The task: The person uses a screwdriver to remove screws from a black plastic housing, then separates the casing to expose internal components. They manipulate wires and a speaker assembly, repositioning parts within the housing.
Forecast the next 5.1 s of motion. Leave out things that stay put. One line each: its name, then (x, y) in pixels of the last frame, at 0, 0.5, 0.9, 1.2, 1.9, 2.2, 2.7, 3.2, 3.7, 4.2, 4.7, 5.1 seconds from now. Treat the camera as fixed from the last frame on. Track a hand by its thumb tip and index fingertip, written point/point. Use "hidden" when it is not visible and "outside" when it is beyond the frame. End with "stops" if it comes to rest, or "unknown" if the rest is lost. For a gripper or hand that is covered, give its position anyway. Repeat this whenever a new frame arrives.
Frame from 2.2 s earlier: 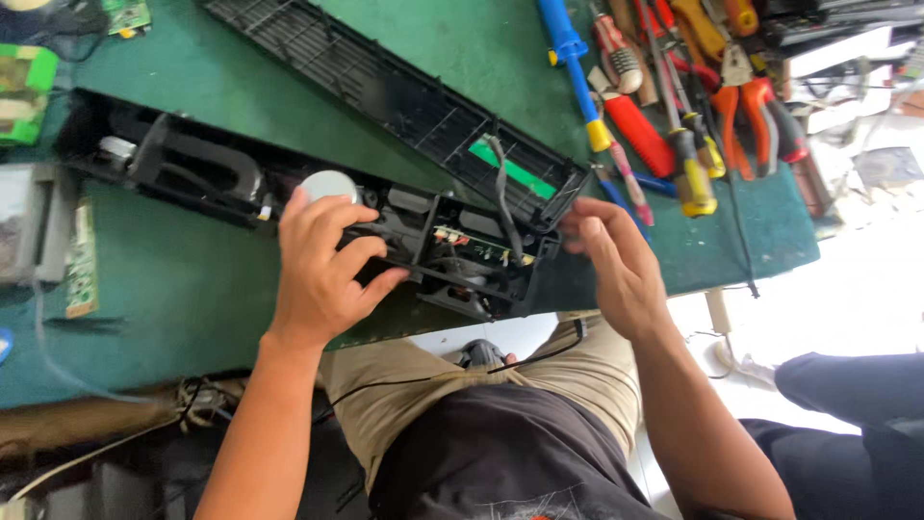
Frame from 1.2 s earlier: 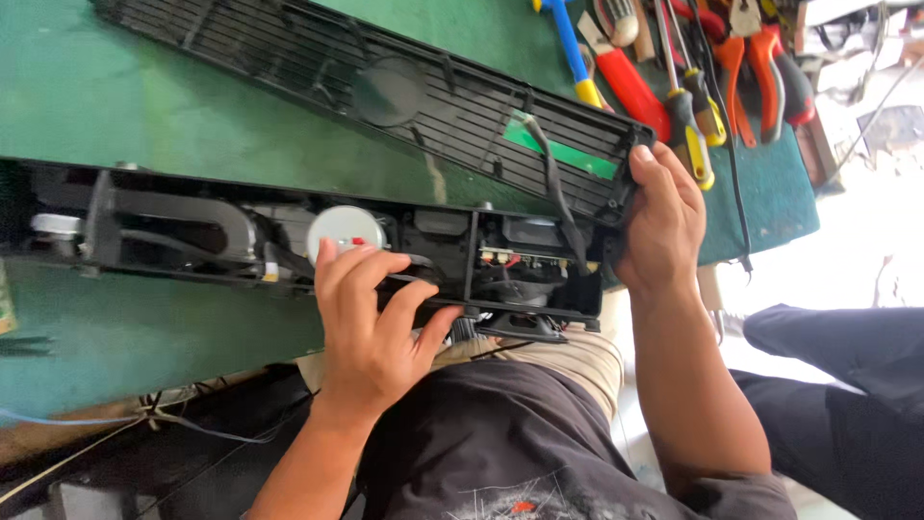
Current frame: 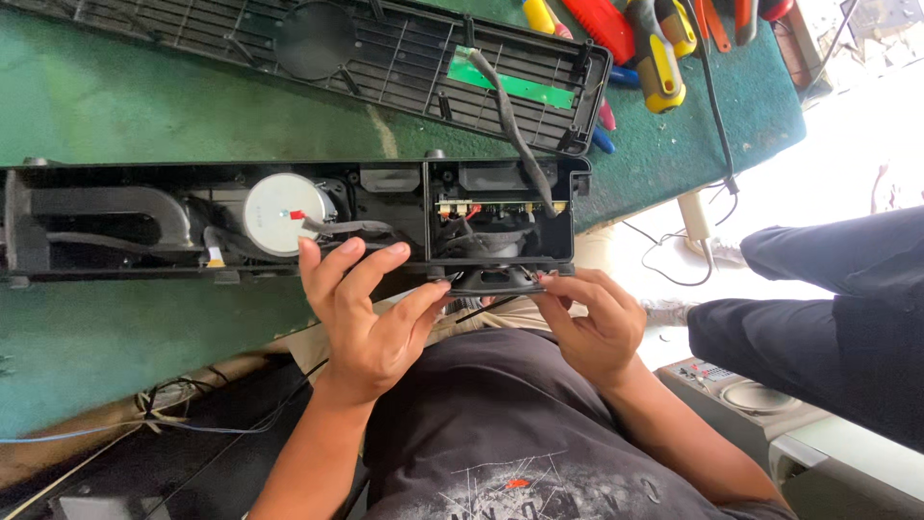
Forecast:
long black speaker housing: (267, 220) (252, 224) (245, 227) (256, 224) (293, 220) (293, 213) (283, 211) (285, 210) (285, 208) (284, 209) stops
oval black speaker driver: (495, 277) (491, 260) (496, 251) (495, 247) (498, 257) (497, 258) (487, 272) (487, 280) (487, 274) (488, 277) (494, 259) (494, 255)
left hand: (445, 289)/(440, 292) (444, 282)/(432, 293) (445, 278)/(429, 289) (447, 280)/(429, 289) (459, 271)/(436, 291) (452, 278)/(440, 291) (444, 280)/(435, 295) (449, 282)/(437, 294) (452, 283)/(441, 290) (440, 274)/(442, 291) (461, 281)/(444, 282) (459, 275)/(441, 283)
right hand: (537, 286)/(549, 286) (536, 277)/(552, 283) (537, 273)/(557, 277) (538, 271)/(555, 274) (541, 274)/(553, 277) (543, 280)/(557, 279) (542, 283)/(552, 285) (542, 286)/(553, 286) (545, 278)/(551, 283) (533, 291)/(540, 279) (544, 268)/(562, 285) (542, 263)/(563, 287)

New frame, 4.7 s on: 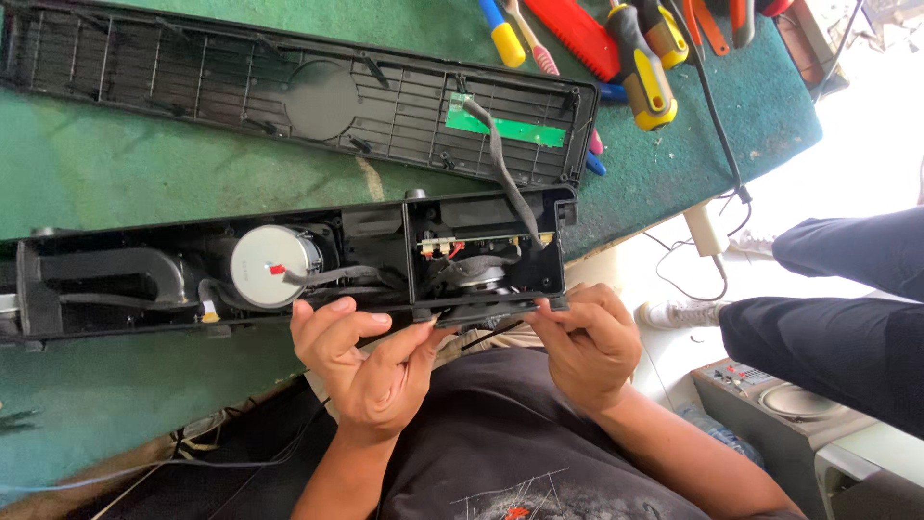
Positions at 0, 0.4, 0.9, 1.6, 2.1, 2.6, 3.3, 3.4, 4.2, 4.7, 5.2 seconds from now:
long black speaker housing: (251, 272) (252, 270) (241, 276) (236, 288) (240, 283) (246, 262) (252, 255) (251, 255) (239, 263) (243, 267) (242, 273)
oval black speaker driver: (482, 296) (482, 293) (480, 291) (479, 291) (481, 285) (481, 276) (469, 258) (471, 257) (474, 273) (472, 275) (482, 280)
left hand: (444, 327)/(427, 328) (440, 321)/(423, 330) (436, 326)/(418, 327) (425, 326)/(413, 315) (420, 331)/(419, 306) (428, 301)/(423, 287) (409, 296)/(429, 280) (406, 293)/(428, 279) (405, 280)/(432, 276) (413, 287)/(439, 263) (430, 289)/(433, 285)
right hand: (535, 302)/(554, 320) (532, 298)/(555, 321) (518, 298)/(545, 304) (521, 296)/(565, 295) (523, 299)/(565, 261) (561, 311)/(581, 265) (479, 255)/(476, 241) (474, 262)/(473, 242) (497, 319)/(501, 248) (496, 314)/(495, 252) (518, 318)/(580, 264)

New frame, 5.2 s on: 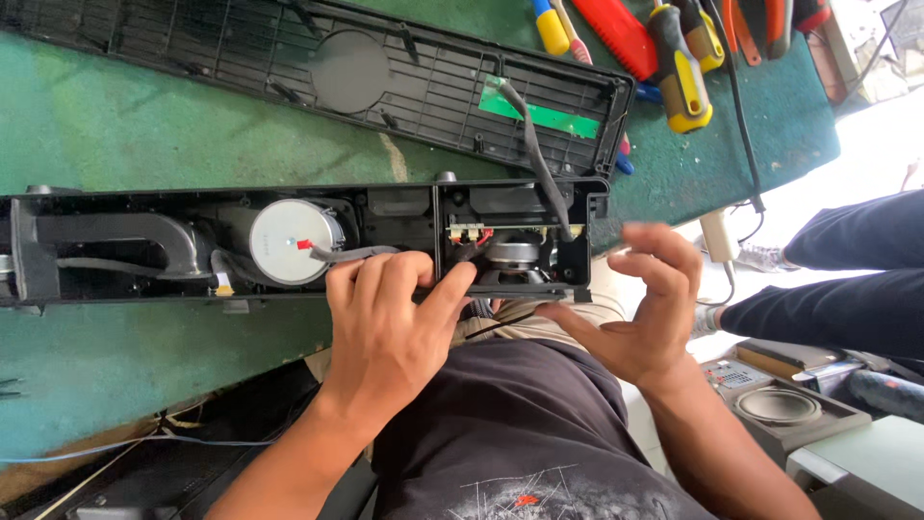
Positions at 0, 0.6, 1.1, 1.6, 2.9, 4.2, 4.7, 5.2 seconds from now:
long black speaker housing: (269, 246) (268, 254) (248, 275) (204, 258) (202, 199) (190, 184) (186, 186) (194, 200)
oval black speaker driver: (513, 270) (511, 272) (503, 304) (498, 276) (513, 234) (495, 222) (491, 225) (481, 230)
gray wire with red connector: (354, 254) (354, 254) (327, 213) (321, 180) hidden (327, 133) (323, 135) (302, 140)
left hand: (458, 276)/(463, 272) (477, 295)/(465, 282) (463, 302)/(454, 286) (462, 263)/(455, 260) (423, 234)/(426, 217) (428, 245)/(418, 224) (423, 240)/(407, 203) (412, 243)/(381, 228)
right hand: (542, 312)/(614, 261) (548, 292)/(590, 255) (546, 340)/(589, 283) (603, 247)/(606, 217) (587, 271)/(584, 229) (555, 290)/(522, 190) (507, 283)/(493, 191) (515, 290)/(490, 190)

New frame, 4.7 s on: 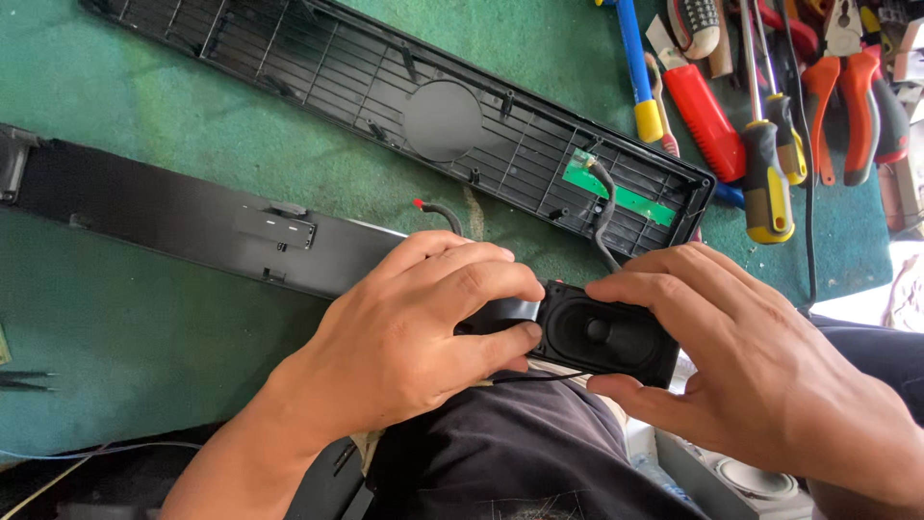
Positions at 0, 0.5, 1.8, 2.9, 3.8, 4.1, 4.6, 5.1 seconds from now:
long black speaker housing: (303, 243) (295, 247) (308, 243) (310, 241) (340, 251) (315, 244) (302, 230) (338, 232)
oval black speaker driver: (599, 332) (588, 335) (595, 330) (589, 331) (595, 323) (606, 323) (590, 311) (591, 310)
gray wire with red connector: (445, 212) (433, 213) (449, 210) (447, 211) (464, 210) (437, 206) (426, 202) (450, 199)
left hand: (531, 336)/(527, 303) (519, 337)/(499, 323) (533, 337)/(531, 337) (527, 367)/(571, 296) (550, 331)/(604, 344) (545, 345)/(603, 363) (521, 331)/(574, 351) (400, 401)/(343, 296)
right hand: (596, 384)/(597, 291) (598, 387)/(594, 289) (657, 367)/(639, 315) (655, 366)/(623, 308) (654, 348)/(641, 300) (647, 386)/(661, 309) (638, 363)/(646, 295) (630, 379)/(641, 324)

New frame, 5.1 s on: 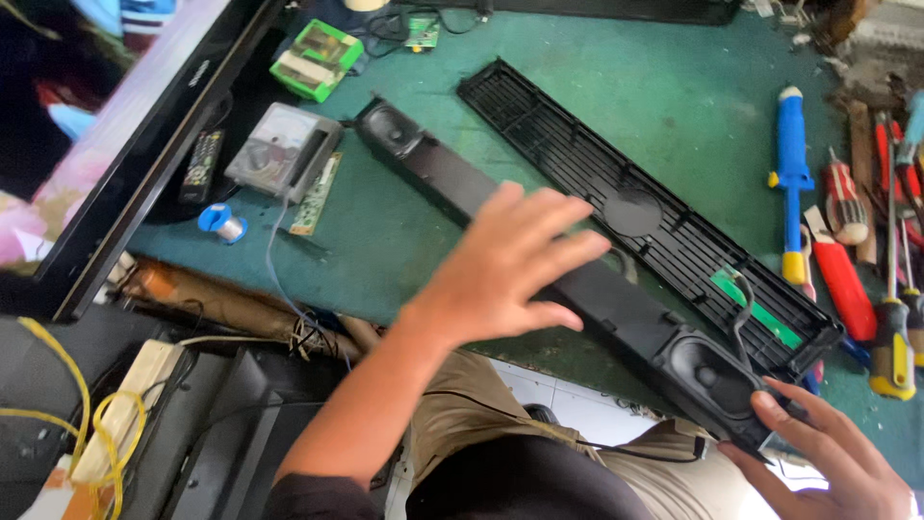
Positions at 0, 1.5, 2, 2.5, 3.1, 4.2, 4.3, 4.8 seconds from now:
long black speaker housing: (541, 253) (489, 333) (484, 317) (498, 290) (527, 283) (553, 300) (550, 301) (544, 298)
oval black speaker driver: (707, 377) (665, 486) (658, 463) (650, 430) (660, 416) stops
gray wire with red connector: (625, 260) (554, 401) (549, 387) (570, 315) (572, 326) (586, 325) stops
left hand: (587, 325)/(598, 244) (448, 277)/(444, 255) (517, 269)/(521, 270) (544, 309)/(541, 283) (542, 322)/(540, 300) (537, 286)/(549, 305) (515, 292)/(551, 302) (585, 286)/(562, 292)
right hand: (726, 455)/(751, 395) outside (687, 519)/outside (675, 483)/(693, 486) (687, 469)/(703, 474) (696, 465)/(707, 473) stops

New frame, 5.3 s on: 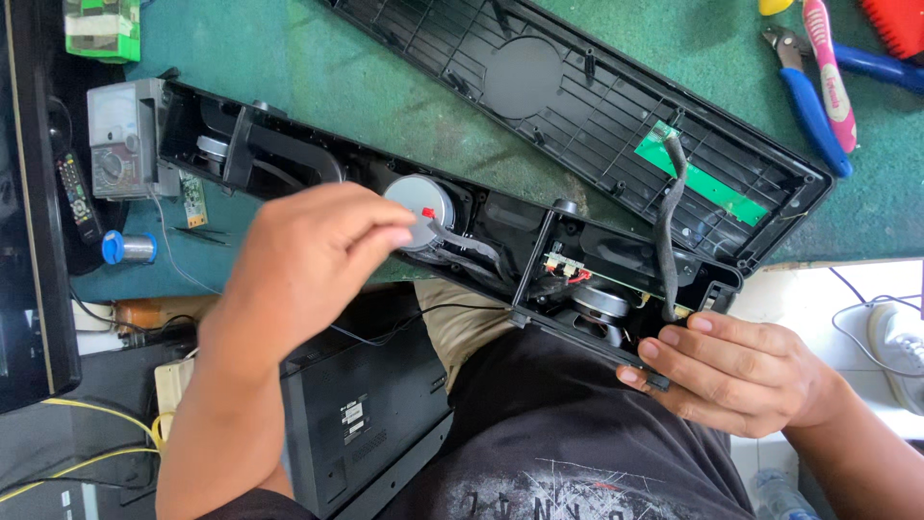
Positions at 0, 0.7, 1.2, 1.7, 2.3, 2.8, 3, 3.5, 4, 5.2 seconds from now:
long black speaker housing: (416, 217) (411, 226) (408, 222) (411, 225) (412, 220) (414, 218) (418, 220) (402, 204) (376, 189) (351, 157)
oval black speaker driver: (598, 312) (598, 316) (601, 315) (597, 316) (600, 313) (601, 316) (602, 315) (604, 305) (589, 313) (623, 292)
gray wire with red connector: (465, 241) (465, 241) (465, 241) (465, 241) (465, 241) (465, 241) (467, 246) (481, 212) (489, 163) (513, 138)
left hand: (408, 229)/(411, 224) (335, 185)/(367, 172) (450, 272)/(402, 254) (432, 251)/(405, 290) (428, 260)/(407, 253) (425, 251)/(425, 254) (390, 267)/(392, 272) (458, 310)/(423, 291) (482, 284)/(505, 229) (599, 345)/(603, 229)
right hand: (629, 366)/(643, 373) (633, 369)/(641, 380) (631, 371)/(644, 382) (632, 372)/(643, 382) (631, 371)/(646, 380) (634, 371)/(649, 380) (640, 372)/(651, 382) (650, 363)/(650, 364) (643, 396)/(658, 337) (688, 451)/(720, 319)

